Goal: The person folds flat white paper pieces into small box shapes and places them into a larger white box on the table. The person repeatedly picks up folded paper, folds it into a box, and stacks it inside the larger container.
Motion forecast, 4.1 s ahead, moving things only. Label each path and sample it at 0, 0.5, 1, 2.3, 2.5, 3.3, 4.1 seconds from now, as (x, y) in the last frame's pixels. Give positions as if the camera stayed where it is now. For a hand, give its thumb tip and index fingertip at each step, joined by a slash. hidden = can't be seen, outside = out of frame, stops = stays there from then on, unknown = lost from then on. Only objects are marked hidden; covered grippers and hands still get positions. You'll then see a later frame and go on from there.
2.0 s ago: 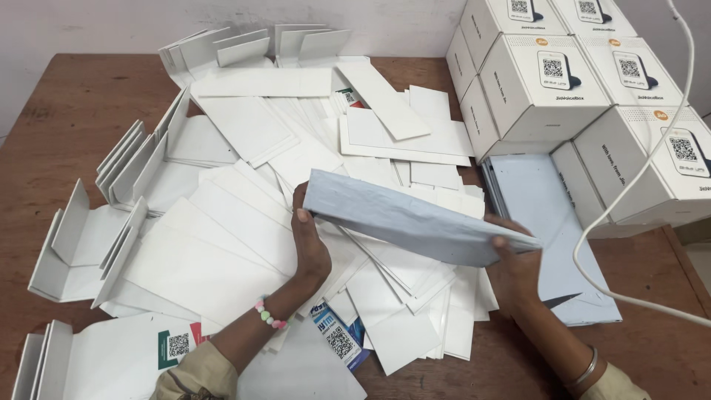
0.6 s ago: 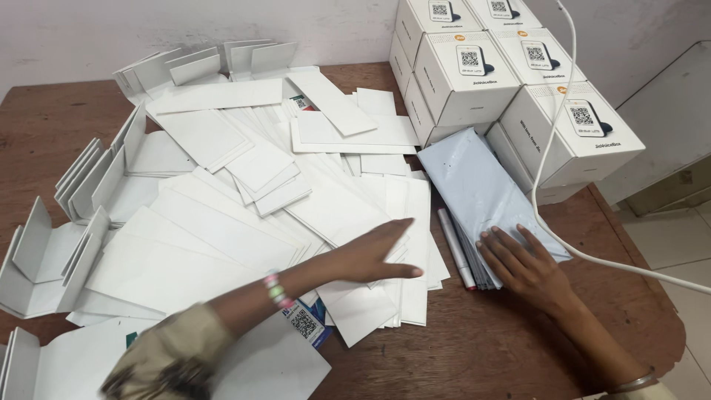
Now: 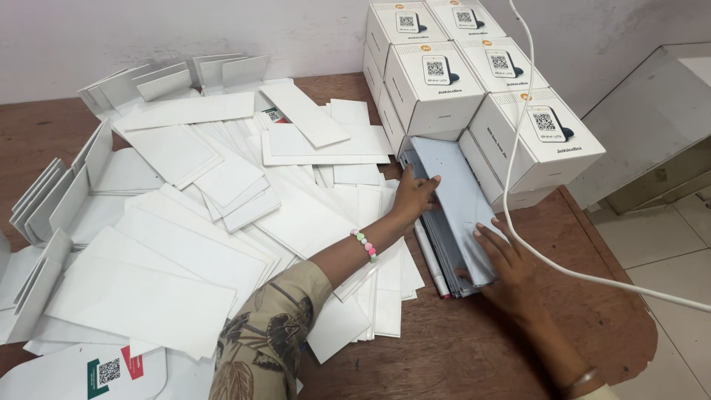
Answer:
bunch of light blue envelopes: (461, 206) (462, 204) (458, 201) (465, 205) (458, 205) (403, 228) (403, 228)
stack of white cards: (304, 113) (304, 113) (304, 113) (304, 113) (304, 113) (304, 113) (320, 109)
left hand: (440, 180)/(410, 166) (460, 190)/(439, 173) (456, 195)/(450, 192) (438, 174)/(419, 160) (440, 176)/(419, 162) (334, 239)/(319, 203) (320, 237)/(300, 197)
right hand: (460, 272)/(473, 235) (486, 255)/(485, 232) (490, 271)/(478, 235) (479, 257)/(458, 240) (478, 269)/(458, 240) (412, 263)/(404, 221) (330, 111)/(327, 103)

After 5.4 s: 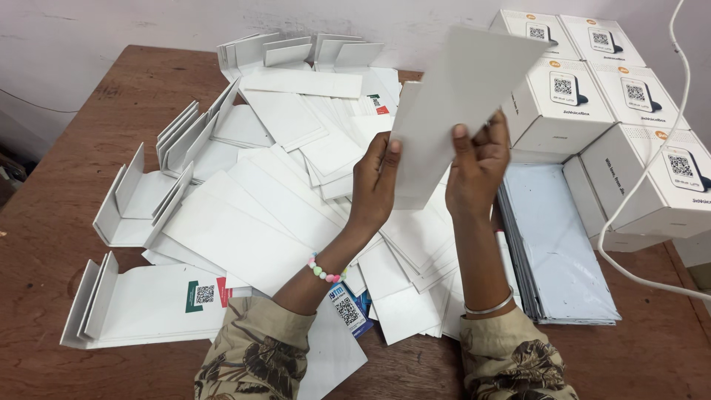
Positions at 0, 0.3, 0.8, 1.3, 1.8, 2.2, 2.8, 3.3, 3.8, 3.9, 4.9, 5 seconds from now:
stack of white cards: (455, 111) (414, 125) (394, 125) (549, 228) (557, 232) (556, 231) (559, 229) stops
stack of white cards: (284, 119) (284, 119) (284, 119) (284, 119) (284, 119) (284, 119) (284, 119) (284, 119) (285, 115) (281, 113) (346, 141) (355, 149)
left hand: (399, 142)/(408, 144) (402, 152)/(385, 127) (405, 154)/(388, 135) (404, 156)/(389, 123) (412, 165)/(407, 141) (411, 159)/(399, 144) (372, 134)/(365, 110) (314, 128)/(288, 115) (302, 142)/(299, 140) (291, 135)/(297, 145) (287, 113)/(260, 105) (297, 108)/(258, 107)
right hand: (457, 125)/(480, 99) (407, 154)/(427, 113) (404, 214)/(426, 149) (535, 268)/(548, 238) (536, 256)/(553, 234) (538, 254)/(557, 233) (533, 217)/(557, 202) (417, 165)/(422, 149) (285, 129)/(296, 109) (273, 129)/(299, 113) (388, 164)/(386, 139) (401, 166)/(392, 143)

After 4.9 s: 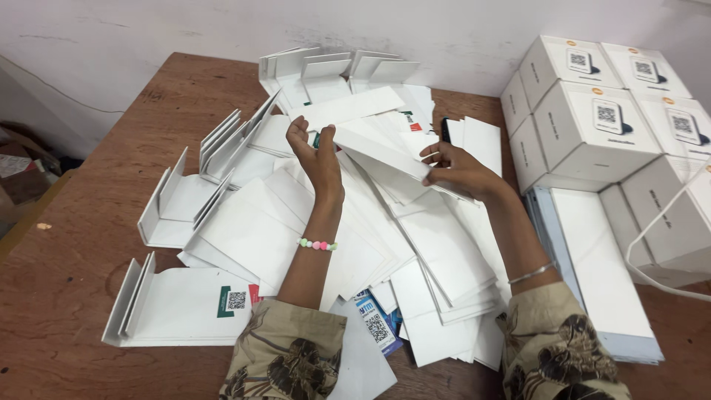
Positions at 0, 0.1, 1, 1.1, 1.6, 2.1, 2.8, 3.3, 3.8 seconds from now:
stack of white cards: (383, 159) (393, 167) (459, 159) (467, 160) (479, 173) (452, 167) (601, 262) stops
left hand: (330, 129)/(303, 119) (341, 125)/(301, 122) (480, 229)/(447, 143) (484, 235)/(450, 143) (474, 249)/(451, 140) (490, 210)/(460, 146) (467, 189)/(434, 142) (445, 165)/(421, 131) (338, 118)/(324, 107)
right hand: (426, 185)/(423, 159) (441, 188)/(430, 164) (459, 257)/(451, 172) (460, 259)/(448, 187) (451, 266)/(445, 205) (492, 255)/(491, 198) (581, 303)/(600, 276) (566, 288)/(594, 266) (422, 205)/(434, 165)

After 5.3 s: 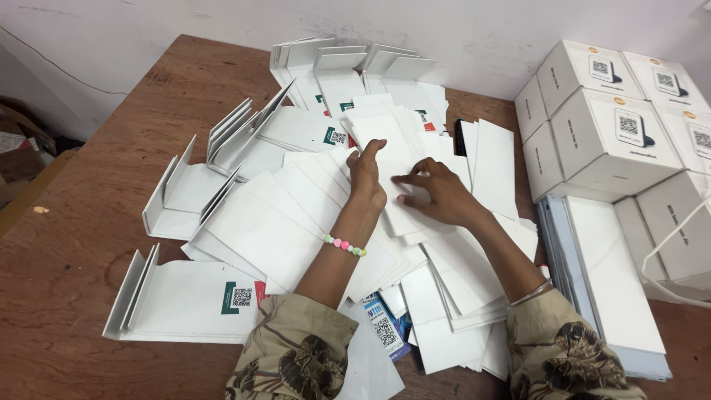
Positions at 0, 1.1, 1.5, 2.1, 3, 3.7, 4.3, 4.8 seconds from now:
stack of white cards: (391, 167) (418, 174) (513, 110) (498, 131) (469, 131) (438, 158) (554, 223) (638, 279)
left hand: (385, 142)/(359, 152) (435, 142)/(409, 125) (463, 160)/(415, 100) (490, 199)/(415, 122) (491, 200)/(435, 135) (473, 178)/(462, 158) (542, 243)/(509, 183) (509, 239)/(478, 192)
right hand: (402, 199)/(399, 179) (443, 177)/(431, 170) (488, 177)/(501, 139) (449, 190)/(450, 164) (451, 237)/(456, 204) (499, 236)/(482, 185) (566, 319)/(572, 277) (601, 337)/(619, 311)

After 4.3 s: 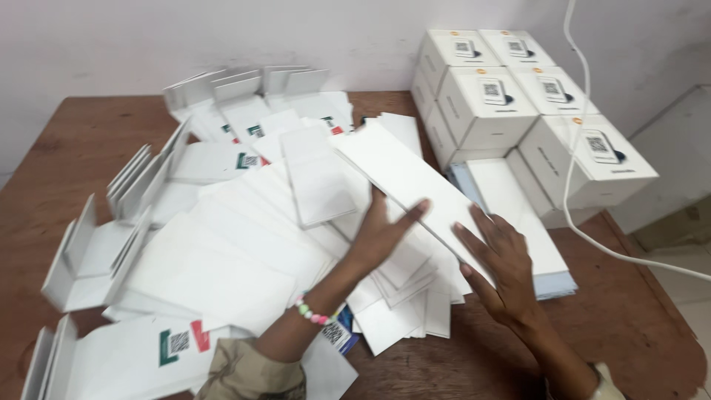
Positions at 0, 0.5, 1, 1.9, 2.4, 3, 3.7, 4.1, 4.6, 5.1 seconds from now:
stack of white cards: (413, 187) (521, 213) (517, 213) (507, 216) stops
stack of white cards: (317, 176) (317, 176) (317, 176) (317, 175) (331, 179) (350, 139) (250, 98) (252, 104) (386, 121) (363, 133)
left hand: (426, 206)/(394, 162) (410, 211)/(379, 177) (397, 198)/(369, 166) (328, 233)/(329, 181) (309, 175)/(321, 155) (328, 174)/(321, 165) (273, 139)/(264, 135) (278, 144)/(271, 137) (356, 193)/(354, 152) (340, 189)/(333, 151)
right hand: (465, 264)/(460, 227) (517, 270)/(526, 244) (507, 257)/(521, 230) (361, 225)/(351, 188) (348, 175)/(347, 133) (346, 172)/(345, 151) (347, 228)/(347, 179) (363, 178)/(373, 118) (349, 172)/(411, 97) (342, 171)/(360, 138)

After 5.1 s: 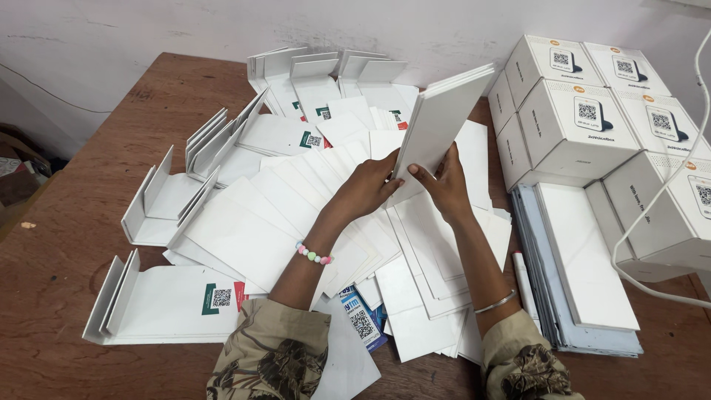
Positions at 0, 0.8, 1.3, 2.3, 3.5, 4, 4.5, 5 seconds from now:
stack of white cards: (439, 131) (389, 100) (434, 184) (583, 256) (587, 248) stops
fanned bunch of white cards: (433, 239) (433, 239) (433, 239) (433, 239) (454, 227) (427, 196) (443, 161) (479, 72)
left hand: (401, 183)/(404, 144) (402, 165)/(382, 139) (445, 186)/(375, 100) (481, 228)/(447, 176) (431, 166)/(402, 130) (403, 147)/(373, 116) (399, 154)/(363, 150) (449, 230)/(436, 139)
right hand: (408, 166)/(432, 136) (380, 187)/(426, 122) (470, 287)/(455, 213) (564, 307)/(581, 276) (410, 262)/(443, 211) (416, 242)/(428, 200) (471, 205)/(453, 180) (429, 254)/(461, 181)

